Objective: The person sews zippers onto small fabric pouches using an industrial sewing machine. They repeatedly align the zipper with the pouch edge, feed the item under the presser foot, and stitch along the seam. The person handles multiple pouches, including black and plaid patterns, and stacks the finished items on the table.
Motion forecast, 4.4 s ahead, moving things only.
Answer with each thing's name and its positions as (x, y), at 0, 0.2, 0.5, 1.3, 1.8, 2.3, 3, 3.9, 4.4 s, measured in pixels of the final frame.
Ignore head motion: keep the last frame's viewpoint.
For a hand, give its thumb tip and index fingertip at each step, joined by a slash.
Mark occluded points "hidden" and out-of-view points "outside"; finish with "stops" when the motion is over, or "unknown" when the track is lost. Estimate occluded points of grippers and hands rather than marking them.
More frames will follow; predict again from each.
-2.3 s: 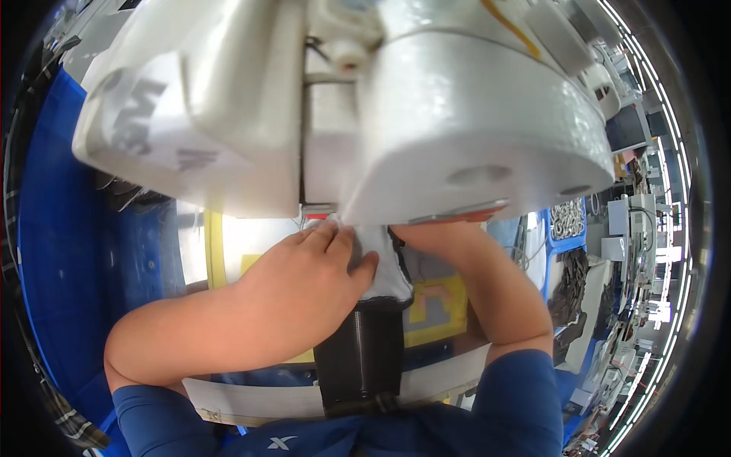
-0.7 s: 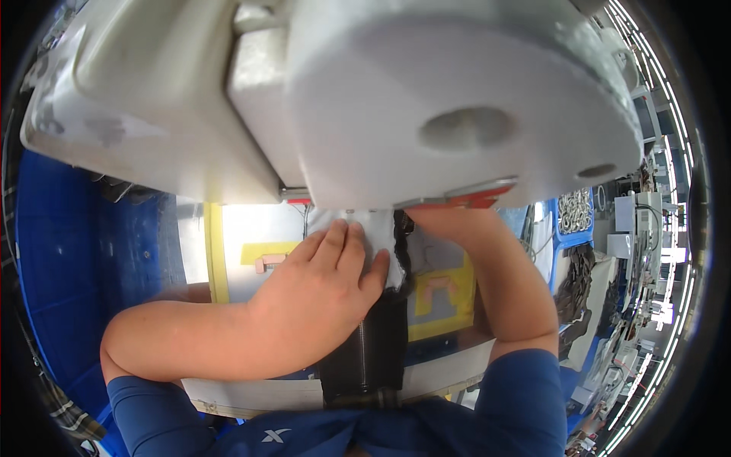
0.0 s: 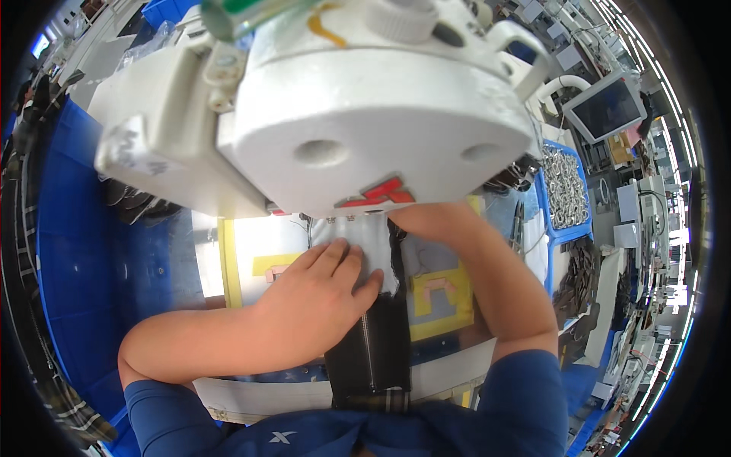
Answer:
black zippered pouch with plaid panel: (371, 335) (382, 331) (389, 338) (343, 434) (555, 355) (354, 347) (392, 377) (411, 351) (408, 350)
left hand: (344, 306)/(376, 273) (350, 313)/(383, 281) (366, 301)/(377, 285) (357, 436)/(376, 400) unknown
right hand: (387, 198)/(382, 189) (394, 196)/(400, 197) (423, 217)/(425, 206) (440, 442)/(439, 419) (384, 418)/(362, 400) (372, 419)/(346, 390) (423, 310)/(412, 275) (417, 389)/(409, 325) (403, 372)/(396, 331)

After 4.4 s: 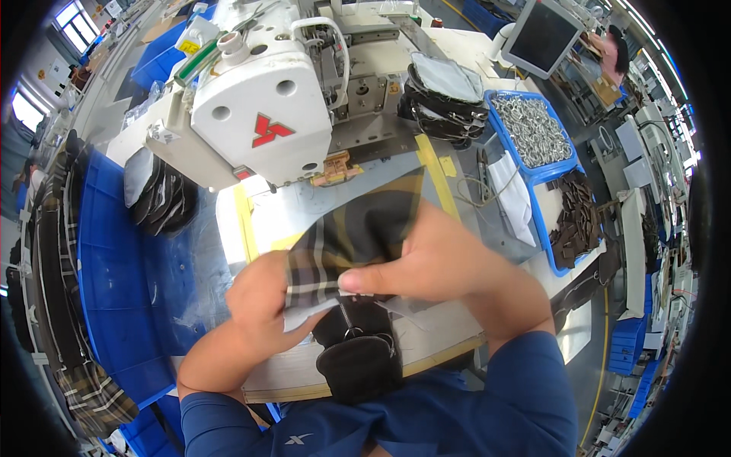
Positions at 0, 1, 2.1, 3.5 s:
black zippered pouch with plaid panel: (360, 274) (361, 279) (328, 301) (332, 318)
left hand: (331, 304)/(326, 271) (338, 326)/(349, 324) (332, 326)/(334, 338) (308, 346)/(307, 333)
right hand: (343, 280)/(333, 247) (346, 295)/(333, 263) (372, 288)/(357, 279) (371, 340)/(361, 329)

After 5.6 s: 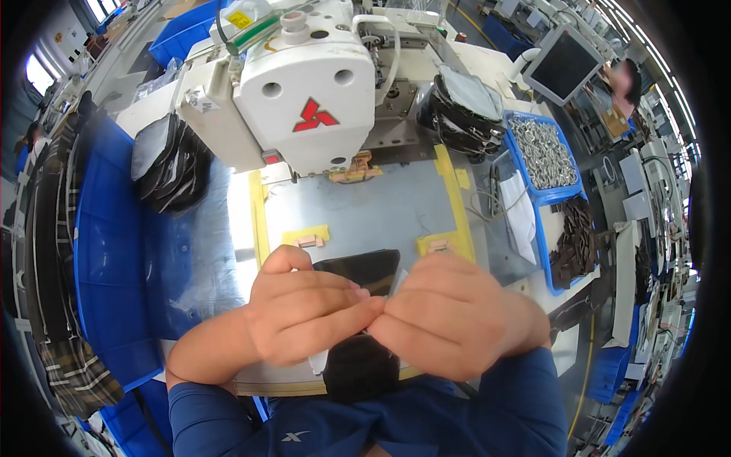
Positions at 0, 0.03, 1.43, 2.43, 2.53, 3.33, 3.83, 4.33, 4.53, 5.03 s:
black zippered pouch with plaid panel: (363, 326) (363, 326) (374, 283) (374, 274) (375, 273) (376, 275) (374, 271) (369, 264) (371, 266) (374, 271)
left hand: (356, 314)/(368, 307) (357, 313)/(369, 305) (365, 264)/(353, 200) (368, 268)/(357, 204) (368, 269)/(357, 205) (367, 273)/(358, 205) (363, 274)/(356, 203) (353, 270)/(354, 209) (354, 270)/(359, 215) (366, 272)/(366, 217)
right hand: (389, 335)/(383, 320) (388, 334)/(383, 318) (368, 196)/(387, 195) (370, 235)/(370, 208) (370, 236)/(369, 210) (375, 250)/(373, 213) (374, 252)/(370, 207) (498, 199)/(502, 192) (560, 248)/(568, 243) (562, 248)/(568, 239)

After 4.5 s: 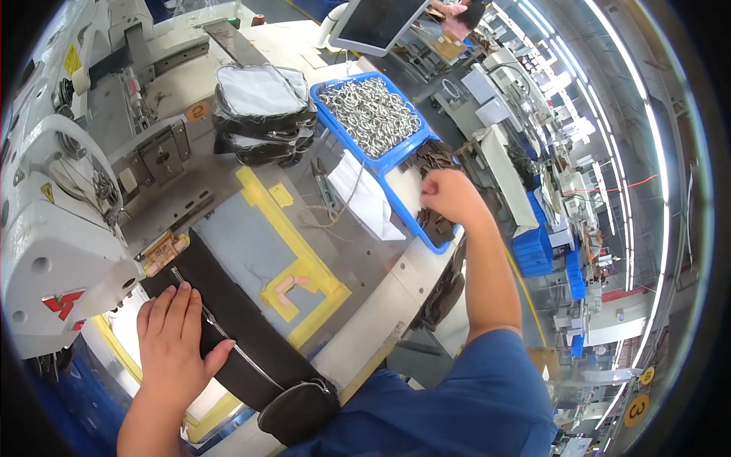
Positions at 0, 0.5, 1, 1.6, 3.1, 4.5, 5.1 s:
black zippered pouch with plaid panel: (234, 335) (239, 342) (236, 339) (238, 346) (225, 355) (223, 355) (238, 342)
left hand: (224, 345)/(192, 294) (233, 343)/(198, 293) (240, 343)/(214, 304) (240, 344)/(212, 306) (217, 343)/(166, 294) (214, 355)/(161, 295) (221, 341)/(179, 289)
right hand: (424, 201)/(431, 192) (427, 200)/(429, 189) (210, 265)/(193, 259) (209, 279)/(189, 272) (188, 294)/(190, 286) (194, 302)/(190, 294) (359, 124)/(360, 115)

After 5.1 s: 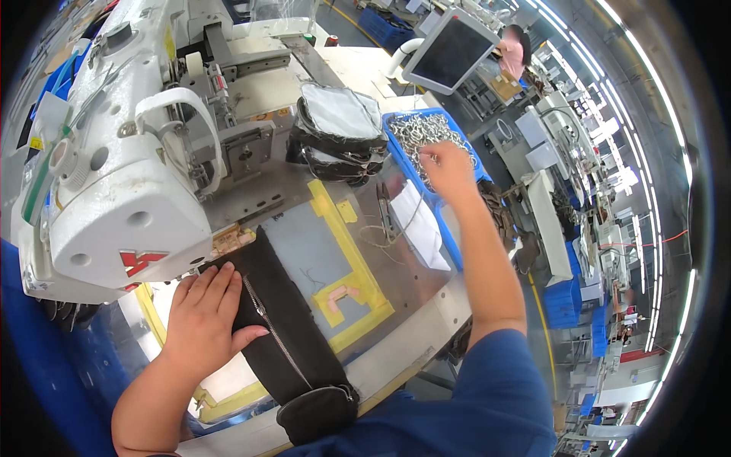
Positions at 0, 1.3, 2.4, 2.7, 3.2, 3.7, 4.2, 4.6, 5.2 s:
black zippered pouch with plaid panel: (280, 337) (273, 338) (270, 334) (270, 333) (271, 336) (255, 345) stops
metal D-ring: (425, 155) (242, 270) (238, 265) hidden hidden hidden hidden hidden hidden
left hand: (263, 333)/(233, 277) (272, 331)/(246, 277) (269, 331)/(244, 272) (269, 333)/(243, 277) (262, 324)/(239, 274) (243, 316)/(216, 276) (245, 318)/(218, 278) (245, 320)/(212, 276) (269, 352)/(212, 275)
right hand: (423, 158)/(424, 149) (264, 265)/(253, 260) (263, 268)/(255, 258) (263, 272)/(250, 260) (259, 272)/(249, 256) (242, 272)/(241, 266) (240, 267)/(237, 260) (242, 282)/(234, 260) (249, 323)/(229, 261)

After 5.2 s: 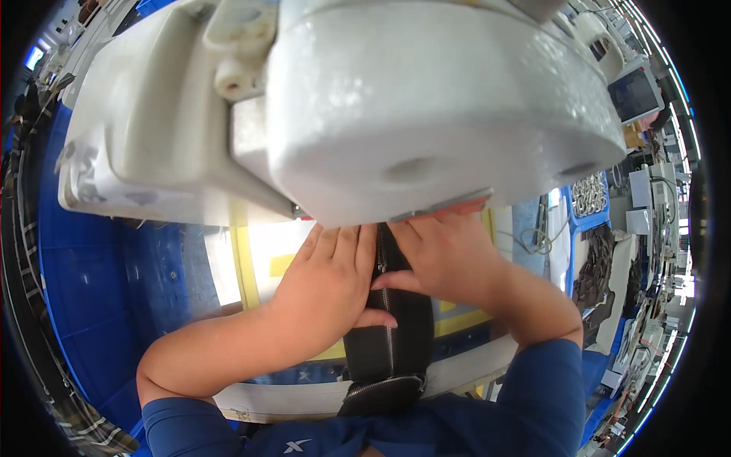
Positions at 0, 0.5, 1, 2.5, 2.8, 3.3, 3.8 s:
black zippered pouch with plaid panel: (388, 314) (389, 318) (391, 316) (398, 313) (401, 242) (382, 232) (382, 232)
gray-lined pouch end panel: hidden hidden hidden (555, 99) (394, 310) (380, 307) (386, 308)
left hand: (387, 319)/(363, 217) (380, 320)/(361, 209) (378, 308)/(361, 218) (371, 291)/(364, 241) (360, 267)/(358, 228) (340, 271)/(352, 263) (358, 310)/(358, 291)
right hand: (384, 283)/(393, 210) (376, 280)/(389, 207) (377, 279)/(389, 207) (560, 136)/(562, 128) (416, 368)/(419, 358) (402, 275)/(402, 264) (412, 305)/(404, 292)

